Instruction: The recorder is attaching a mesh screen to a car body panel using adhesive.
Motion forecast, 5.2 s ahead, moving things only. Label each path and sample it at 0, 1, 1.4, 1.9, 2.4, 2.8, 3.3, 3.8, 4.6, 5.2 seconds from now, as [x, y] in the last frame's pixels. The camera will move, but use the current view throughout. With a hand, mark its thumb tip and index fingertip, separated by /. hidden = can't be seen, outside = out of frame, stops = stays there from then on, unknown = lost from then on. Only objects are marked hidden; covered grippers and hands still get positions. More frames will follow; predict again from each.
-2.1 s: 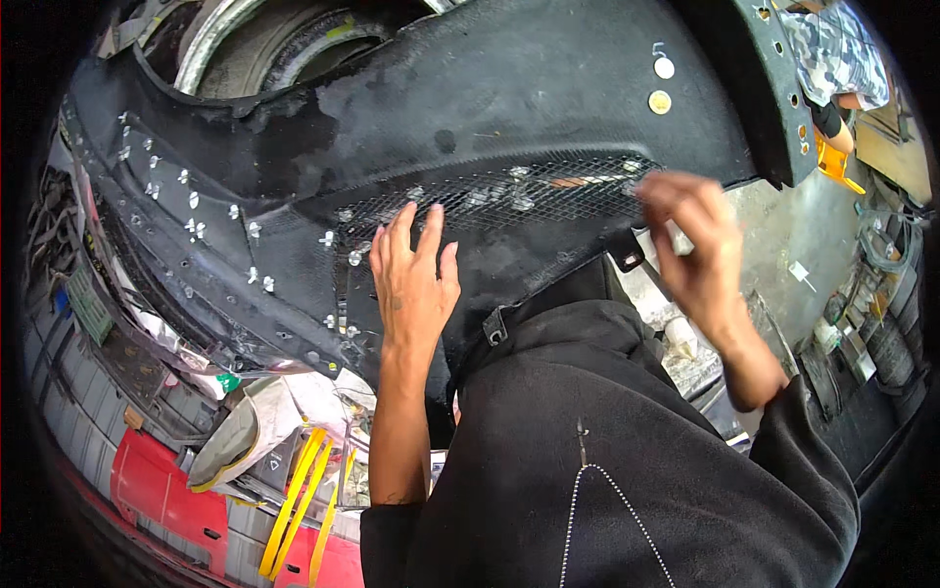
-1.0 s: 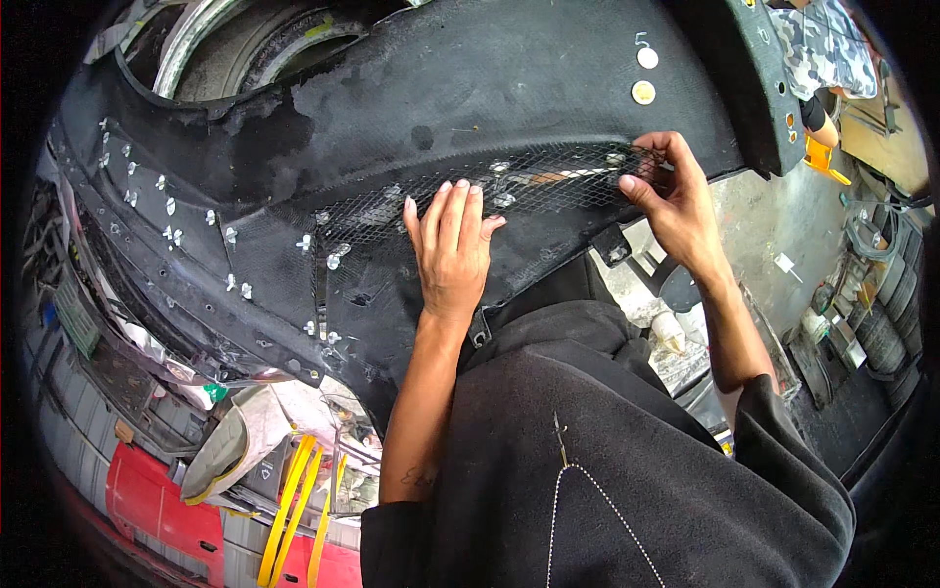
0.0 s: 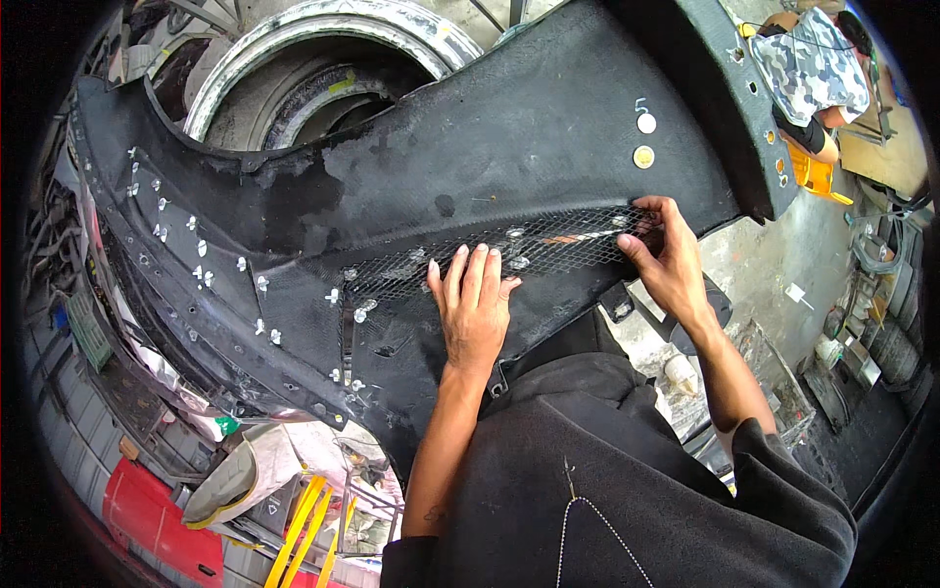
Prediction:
right hand: [622, 238]/[639, 206] [622, 239]/[640, 204] [624, 239]/[645, 207] [607, 246]/[598, 213] [615, 233]/[630, 191] [616, 243]/[631, 210] [618, 249]/[632, 216] [615, 249]/[630, 220] [616, 239]/[631, 215] [629, 241]/[642, 208]

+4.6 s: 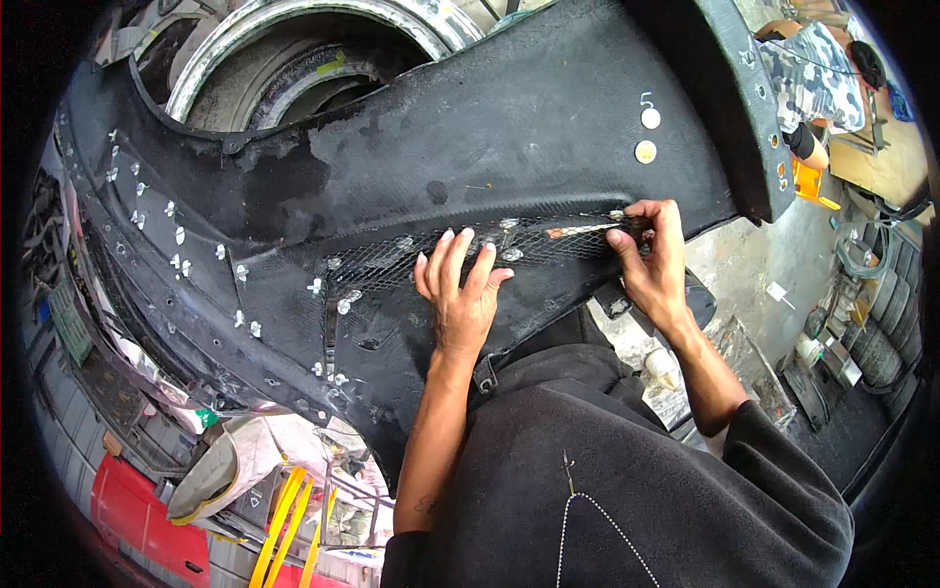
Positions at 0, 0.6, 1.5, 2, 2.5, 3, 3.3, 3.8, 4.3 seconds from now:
right hand: [613, 234]/[629, 211] [625, 237]/[640, 203] [635, 221]/[631, 207] [637, 221]/[628, 197] [637, 218]/[633, 190] [637, 223]/[632, 197] [635, 222]/[629, 194] [632, 230]/[624, 197] [628, 223]/[629, 216]

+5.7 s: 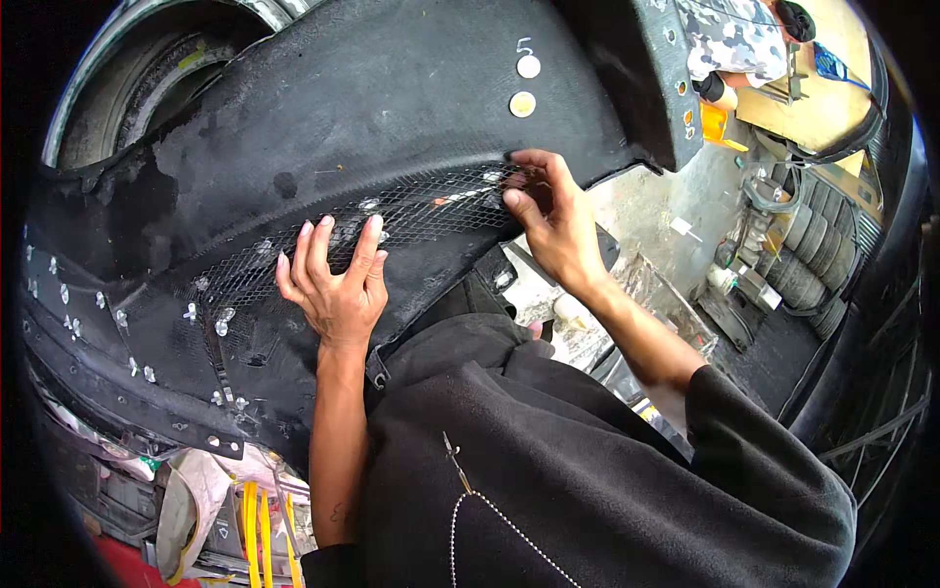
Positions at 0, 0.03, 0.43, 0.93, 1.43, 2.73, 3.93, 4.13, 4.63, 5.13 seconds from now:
right hand: [513, 191]/[523, 160] [514, 194]/[525, 157] [506, 206]/[511, 162] [505, 201]/[520, 158] [508, 184]/[528, 163] [566, 223]/[625, 208] [491, 182]/[528, 169] stops

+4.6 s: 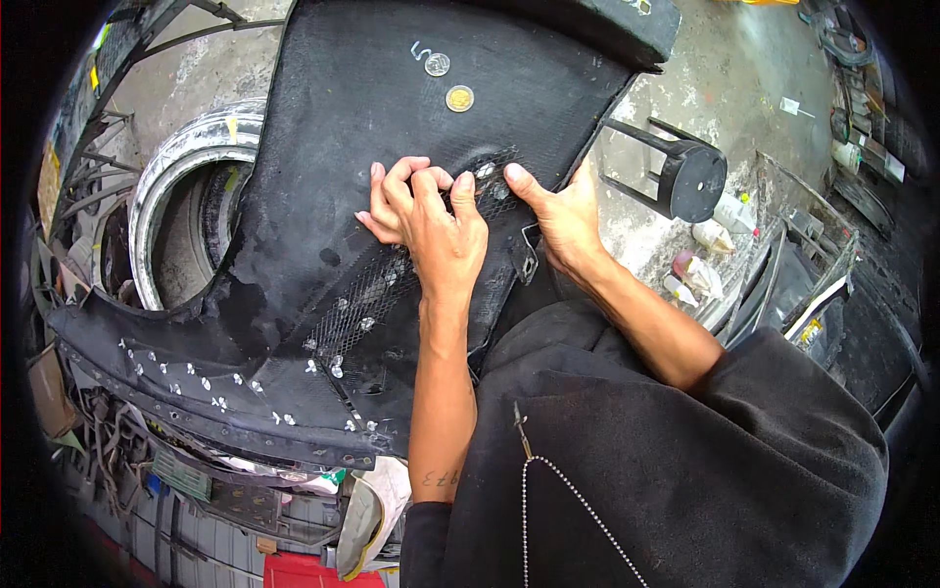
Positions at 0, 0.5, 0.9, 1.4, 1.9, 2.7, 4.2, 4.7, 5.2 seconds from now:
left hand: [471, 176]/[449, 183] [474, 168]/[455, 173] [472, 164]/[463, 167] [477, 167]/[463, 171] [474, 163]/[466, 172] [470, 163]/[463, 177] [485, 222]/[469, 192] [490, 219]/[459, 195] [437, 284]/[397, 267]

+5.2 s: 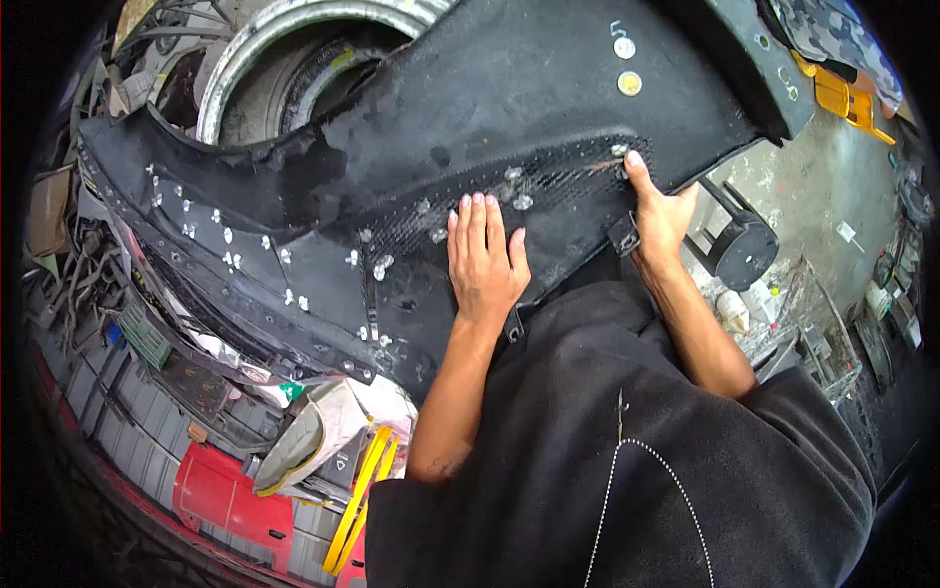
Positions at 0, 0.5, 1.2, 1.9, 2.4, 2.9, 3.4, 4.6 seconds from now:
left hand: [518, 232]/[491, 199] [432, 251]/[418, 224] [427, 248]/[416, 217] [405, 248]/[390, 240] [390, 255]/[385, 245] [395, 252]/[384, 233] [397, 250]/[379, 246] [394, 264]/[385, 242]
right hand: [630, 156]/[676, 148] [704, 202]/[737, 177] [484, 227]/[458, 212] [472, 226]/[462, 217] [474, 223]/[458, 219] [469, 223]/[452, 216] [463, 225]/[445, 220] [431, 246]/[419, 243]

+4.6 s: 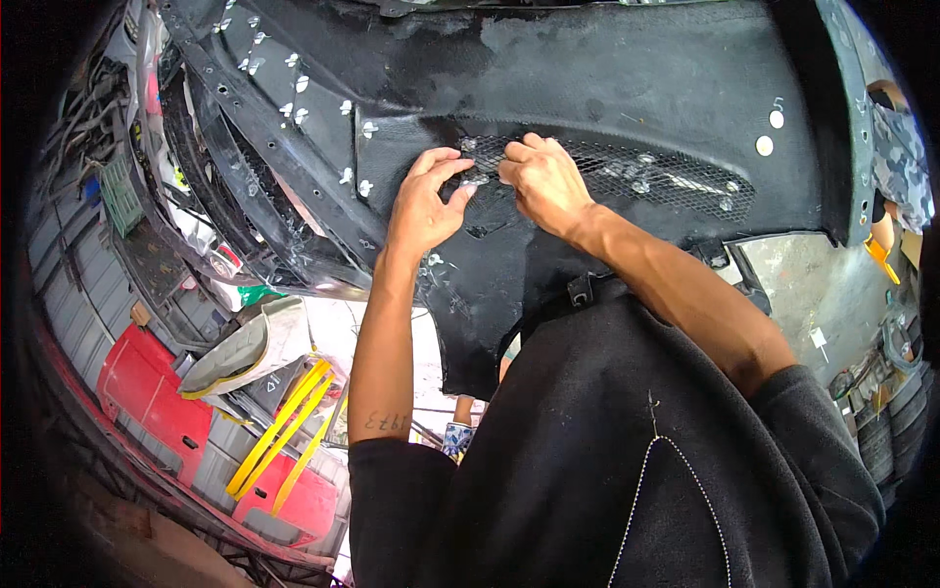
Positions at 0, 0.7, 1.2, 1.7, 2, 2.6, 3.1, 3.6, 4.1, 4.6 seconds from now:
left hand: [470, 190]/[470, 164] [488, 169]/[464, 180] [489, 180]/[457, 182] [456, 148]/[424, 169] [469, 160]/[444, 176] [515, 160]/[496, 158] [541, 176]/[533, 171] [541, 170]/[534, 162] [548, 177]/[537, 152] [543, 170]/[542, 163]
right hand: [519, 187]/[507, 179] [517, 192]/[507, 184] [517, 192]/[508, 188] [516, 187]/[505, 179] [512, 204]/[506, 195] [684, 175]/[683, 159] [599, 169]/[592, 152] [565, 143]/[558, 120] [570, 153]/[555, 110] [568, 151]/[553, 108]

